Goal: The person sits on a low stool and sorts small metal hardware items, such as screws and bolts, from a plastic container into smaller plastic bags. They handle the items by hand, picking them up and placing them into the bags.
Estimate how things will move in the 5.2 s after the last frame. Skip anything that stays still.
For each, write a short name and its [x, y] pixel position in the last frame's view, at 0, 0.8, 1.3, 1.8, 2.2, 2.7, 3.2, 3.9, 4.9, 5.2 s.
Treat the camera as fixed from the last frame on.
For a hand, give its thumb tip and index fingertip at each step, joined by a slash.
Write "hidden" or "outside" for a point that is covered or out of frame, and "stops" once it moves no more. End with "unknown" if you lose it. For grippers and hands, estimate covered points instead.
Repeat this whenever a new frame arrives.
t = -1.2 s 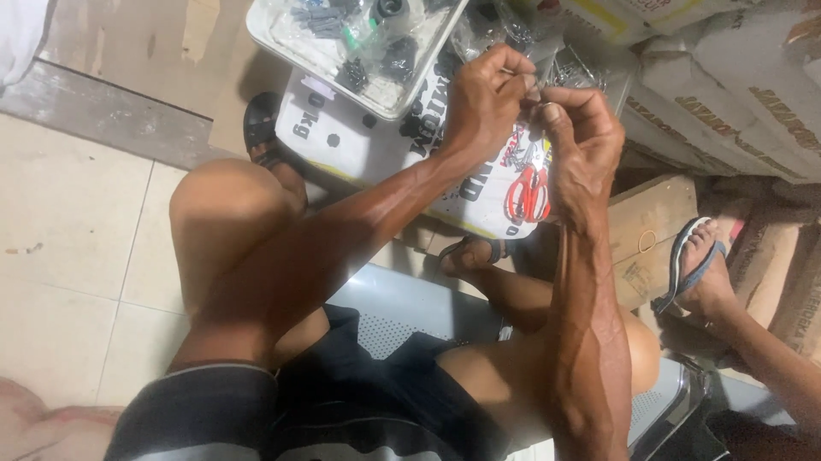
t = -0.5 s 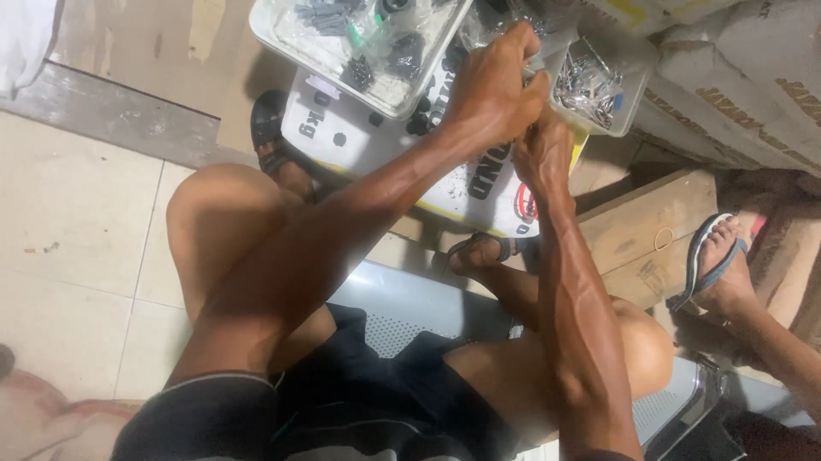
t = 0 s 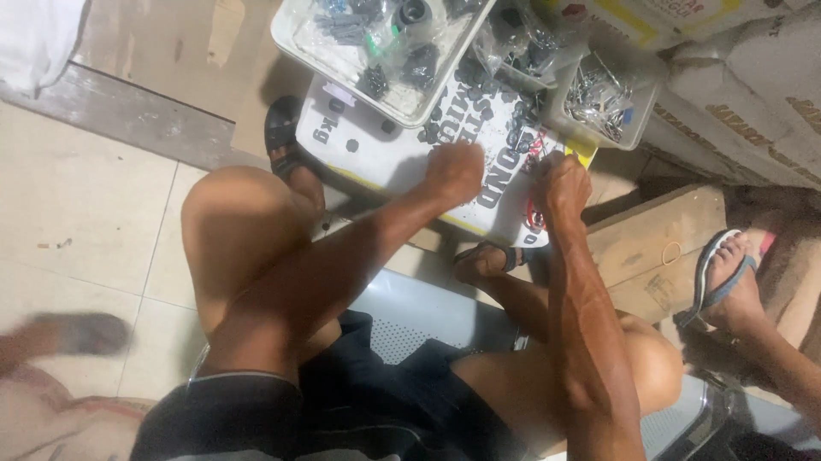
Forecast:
small silver screw: hidden hidden [568, 152] [549, 96] [567, 109] [566, 93] [544, 143] hidden hidden hidden
left hand: [474, 174]/[471, 176] [485, 119]/[486, 117] [523, 109]/[528, 104] [539, 87]/[540, 84] [551, 97]/[563, 109] [554, 77]/[564, 79] [470, 130]/[472, 128] [477, 99]/[479, 87] [473, 122]/[478, 115] [486, 115]/[488, 116]
right hand: [538, 174]/[549, 170] [539, 174]/[543, 168] [565, 140]/[563, 150] [565, 117]/[553, 124] [582, 126]/[570, 127] [562, 104]/[570, 70] [534, 142]/[531, 136] [554, 160]/[548, 165] [537, 162]/[543, 160] [545, 167]/[551, 162]

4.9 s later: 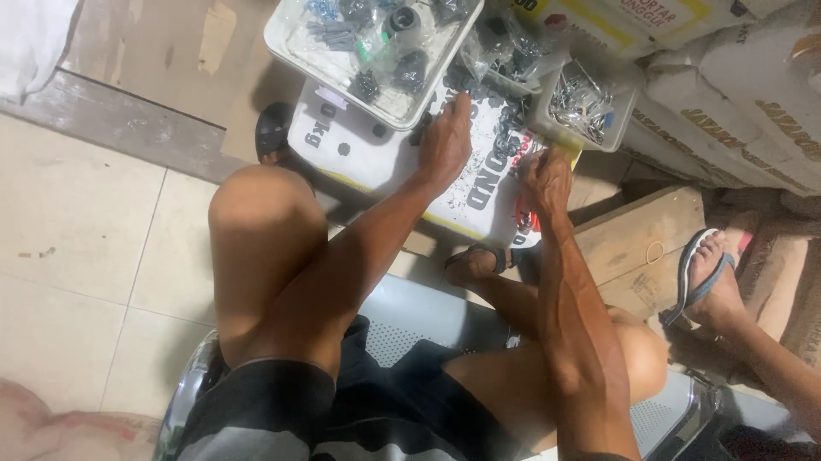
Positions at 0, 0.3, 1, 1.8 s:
left hand: [462, 122]/[465, 114] [474, 116]/[476, 117] [543, 82]/[543, 74] [548, 86]/[555, 86]
right hand: [524, 161]/[530, 159] [532, 166]/[537, 161] [569, 116]/[565, 95] [582, 100]/[567, 97]

